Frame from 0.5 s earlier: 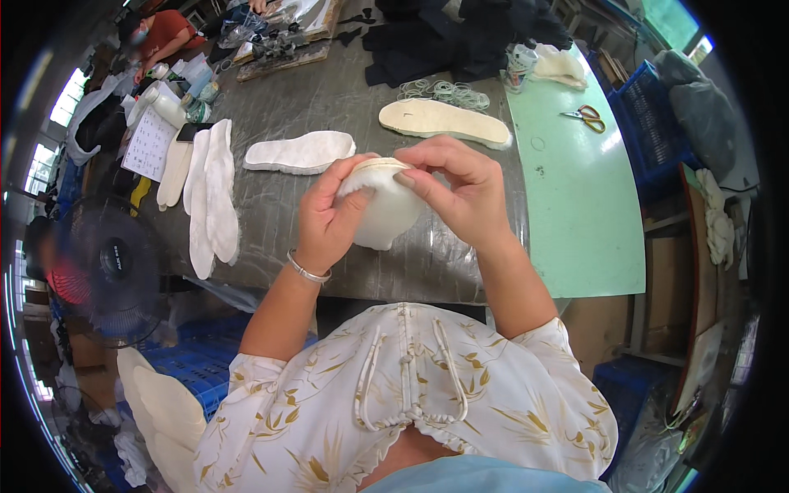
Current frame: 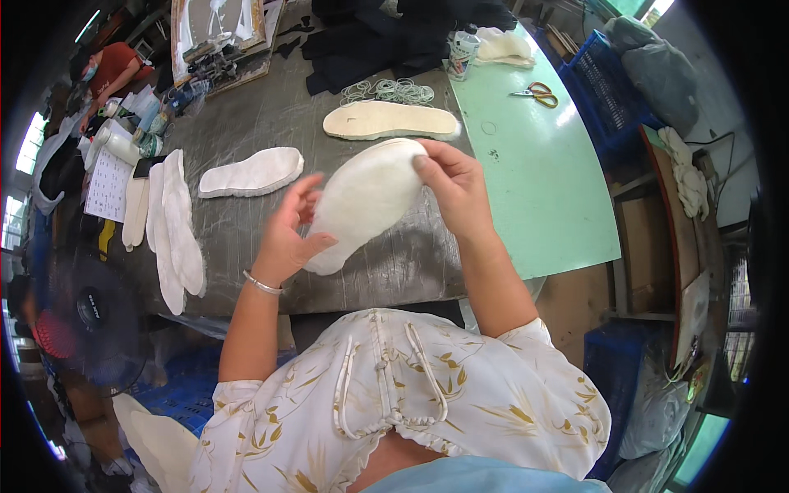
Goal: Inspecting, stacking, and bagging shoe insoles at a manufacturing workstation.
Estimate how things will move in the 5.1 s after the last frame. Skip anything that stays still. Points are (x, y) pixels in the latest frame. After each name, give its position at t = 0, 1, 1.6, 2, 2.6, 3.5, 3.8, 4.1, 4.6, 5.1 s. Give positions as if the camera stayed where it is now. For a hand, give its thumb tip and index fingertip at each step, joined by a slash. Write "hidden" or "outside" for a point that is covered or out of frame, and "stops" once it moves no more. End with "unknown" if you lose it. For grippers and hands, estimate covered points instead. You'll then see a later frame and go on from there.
stack of cream insoles with pen mark: (392, 121) (389, 127) (388, 150) (415, 129) (405, 119) (405, 119) (405, 119) (405, 119) (405, 120) (392, 124)
stack of white fleece insoles: (253, 174) (253, 174) (253, 174) (253, 174) (253, 174) (243, 177) (287, 188) (390, 220) stops
left hand: (338, 231)/(328, 186) (375, 243)/(371, 218) (351, 206)/(328, 172) (349, 202)/(334, 173) (260, 231)/(248, 217) (252, 301)/(240, 290) (221, 350)/(204, 345) (208, 397)/(185, 396) (211, 469)/(197, 480) outside
right hand: (415, 161)/(404, 148) (406, 137)/(411, 112) (419, 162)/(400, 137) (438, 127)/(431, 118) (322, 156)/(328, 148) (305, 163)/(307, 167) (366, 165)/(370, 170) (472, 183)/(475, 189) (467, 127)/(479, 138) (423, 123)/(431, 132)

